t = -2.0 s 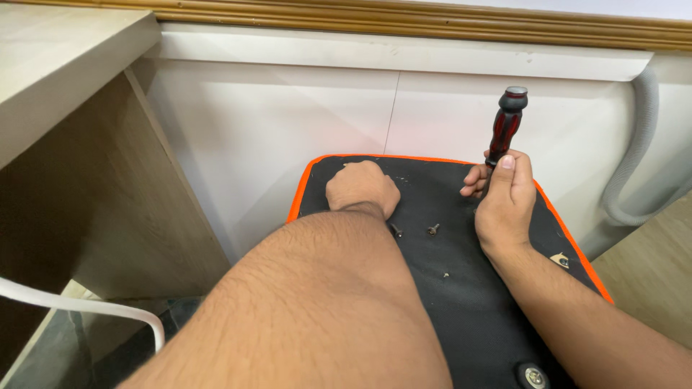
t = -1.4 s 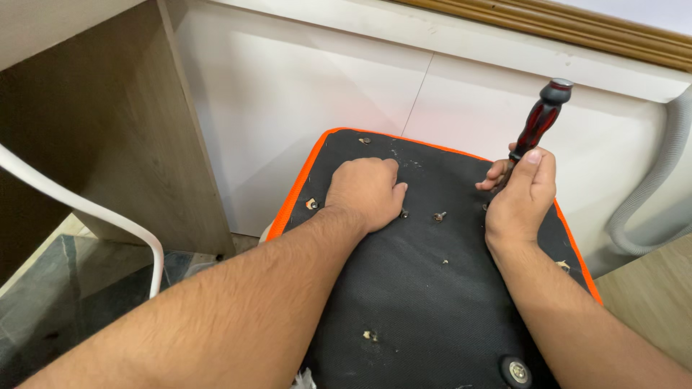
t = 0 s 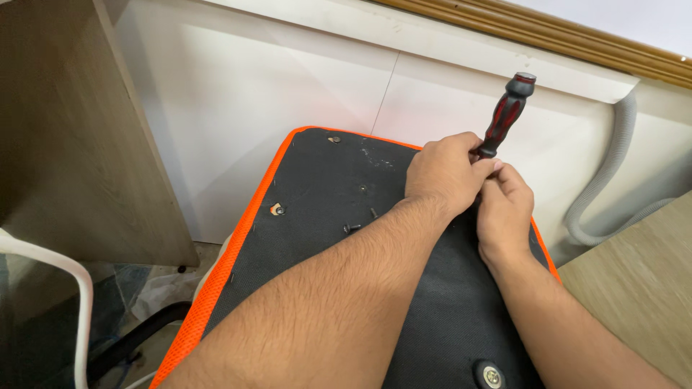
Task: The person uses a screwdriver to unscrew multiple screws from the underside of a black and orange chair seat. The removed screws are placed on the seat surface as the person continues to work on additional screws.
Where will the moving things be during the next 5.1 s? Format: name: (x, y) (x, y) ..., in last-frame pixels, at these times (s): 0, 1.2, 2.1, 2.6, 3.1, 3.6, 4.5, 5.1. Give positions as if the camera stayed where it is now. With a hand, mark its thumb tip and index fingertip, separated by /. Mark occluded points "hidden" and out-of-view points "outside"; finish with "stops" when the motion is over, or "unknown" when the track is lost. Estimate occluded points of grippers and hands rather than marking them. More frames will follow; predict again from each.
red and black screwdriver: (498, 128) (506, 131) (500, 127) (526, 146) (514, 139) (498, 136) (509, 133) (510, 135)
left hand: (497, 163)/(480, 165) (468, 178)/(459, 181) (464, 180)/(460, 182) (468, 186)/(465, 184) (468, 189)/(458, 185) (469, 188)/(457, 186) (469, 186)/(459, 181) (468, 182)/(465, 183)
right hand: (485, 169)/(471, 169) (461, 189)/(460, 187) (458, 195)/(457, 186) (461, 193)/(461, 183) (460, 192)/(464, 183) (458, 196)/(466, 175) (453, 196)/(469, 176) (457, 192)/(464, 180)

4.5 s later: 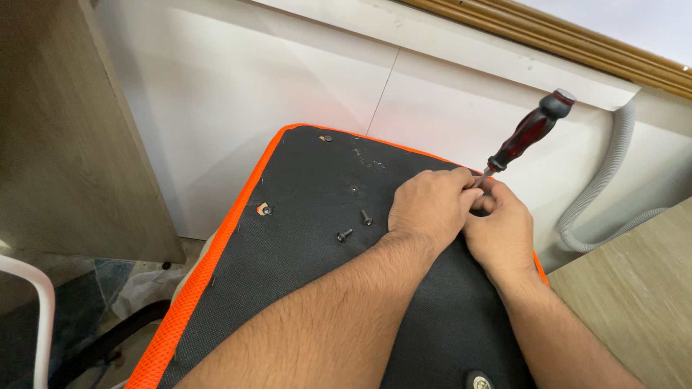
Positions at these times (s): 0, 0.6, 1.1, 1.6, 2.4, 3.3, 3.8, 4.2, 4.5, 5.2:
red and black screwdriver: (519, 140) (520, 143) (516, 146) (528, 153) (503, 147) (474, 121) (466, 120) (461, 118) (460, 117) (453, 116)
left hand: (476, 195)/(465, 189) (476, 191)/(472, 192) (476, 192)/(469, 191) (481, 193)/(476, 189) (472, 186)/(468, 192) (461, 171)/(451, 177) (458, 171)/(447, 179) (456, 171)/(444, 179) (454, 171)/(444, 178) (450, 173)/(438, 178)
right hand: (458, 204)/(474, 183) (462, 200)/(469, 187) (457, 203)/(467, 188) (459, 199)/(463, 189) (455, 198)/(461, 188) (444, 205)/(459, 175) (448, 205)/(458, 176) (447, 205)/(461, 170) (447, 206)/(460, 171) (444, 203)/(454, 174)

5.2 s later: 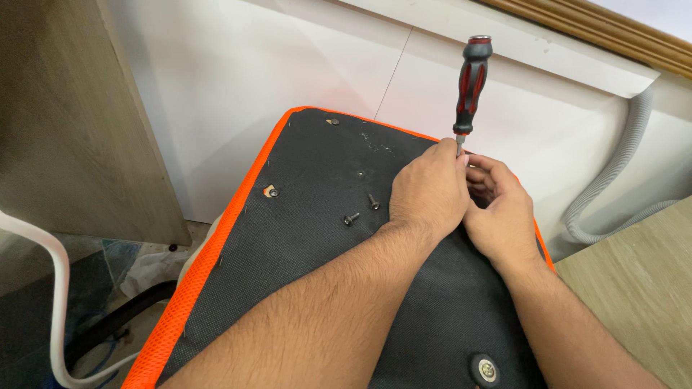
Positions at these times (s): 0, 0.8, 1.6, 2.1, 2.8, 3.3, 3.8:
red and black screwdriver: (469, 98) (473, 102) (479, 105) (493, 100) (492, 134) (523, 163) (573, 169)
left hand: (464, 157)/(451, 163) (472, 161)/(457, 169) (465, 162)/(452, 170) (463, 148)/(451, 155) (465, 162)/(455, 163) (462, 193)/(458, 170) (440, 205)/(435, 194)
right hand: (456, 188)/(468, 159) (458, 190)/(465, 158) (452, 187)/(461, 156) (459, 183)/(466, 161) (477, 180)/(463, 158) (518, 155)/(506, 163) (553, 161)/(553, 163)

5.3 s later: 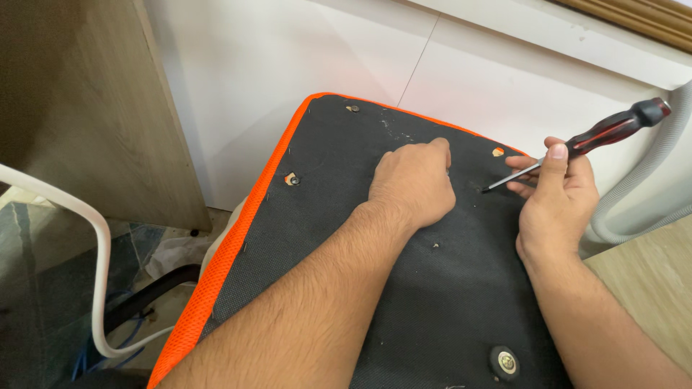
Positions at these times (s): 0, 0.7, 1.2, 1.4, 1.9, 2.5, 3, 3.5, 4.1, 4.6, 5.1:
red and black screwdriver: (594, 138) (624, 147) (626, 147) (621, 146) (596, 125) (566, 104) (570, 108) (579, 111) (588, 111) (572, 105) (563, 111)
left hand: (435, 179)/(439, 168) (481, 181)/(478, 173) (484, 186)/(487, 183) (480, 181)/(487, 179) (479, 188)/(480, 175) (479, 187)/(485, 172) (492, 190)/(482, 175) (489, 190)/(482, 176) (490, 187)/(483, 179) (494, 187)/(487, 174) (486, 184)/(482, 177)
right hand: (560, 145)/(544, 142) (585, 147)/(579, 142) (589, 146)/(577, 145) (584, 147)/(576, 143) (553, 137)/(556, 129) (515, 149)/(517, 147) (512, 148)/(524, 153) (515, 146)/(510, 152) (525, 149)/(512, 148) (513, 149)/(513, 152) (507, 152)/(505, 151)

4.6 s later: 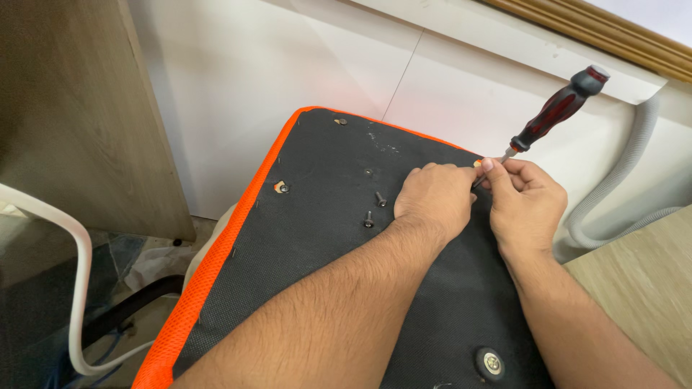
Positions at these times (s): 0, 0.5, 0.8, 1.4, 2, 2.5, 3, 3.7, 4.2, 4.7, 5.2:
red and black screwdriver: (544, 121) (536, 126) (546, 125) (558, 137) (556, 135) (543, 127) (528, 138) (535, 121) (540, 117) (526, 115) (539, 114)
right hand: (490, 162)/(490, 164) (484, 164)/(482, 163) (487, 161)/(488, 164) (488, 162)/(486, 164) (490, 158)/(482, 159) (481, 157)/(474, 178) (478, 164)/(478, 155) (488, 155)/(477, 154) (494, 158)/(484, 162) (496, 160)/(486, 155) (494, 157)/(485, 153)

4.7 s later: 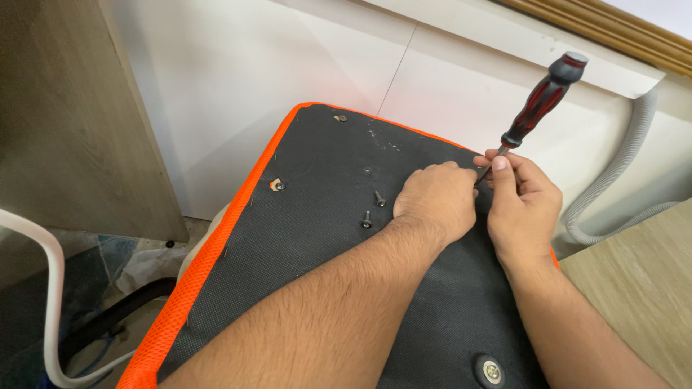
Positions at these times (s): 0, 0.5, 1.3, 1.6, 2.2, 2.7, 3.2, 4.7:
red and black screwdriver: (530, 115) (544, 114) (532, 119) (547, 116) (536, 115) (542, 118) (522, 116) (545, 119)
left hand: (475, 195)/(462, 193) (475, 197)/(466, 189) (477, 199)/(465, 189) (474, 200)/(470, 186) (474, 202)/(462, 190) (471, 202)/(463, 189) (464, 199)/(470, 179) (463, 201)/(463, 185)
right hand: (499, 160)/(489, 155) (498, 158)/(488, 153) (485, 160)/(492, 167) (499, 158)/(485, 157) (495, 159)/(491, 157) (493, 156)/(494, 160) (485, 162)/(483, 164) (491, 159)/(492, 163)

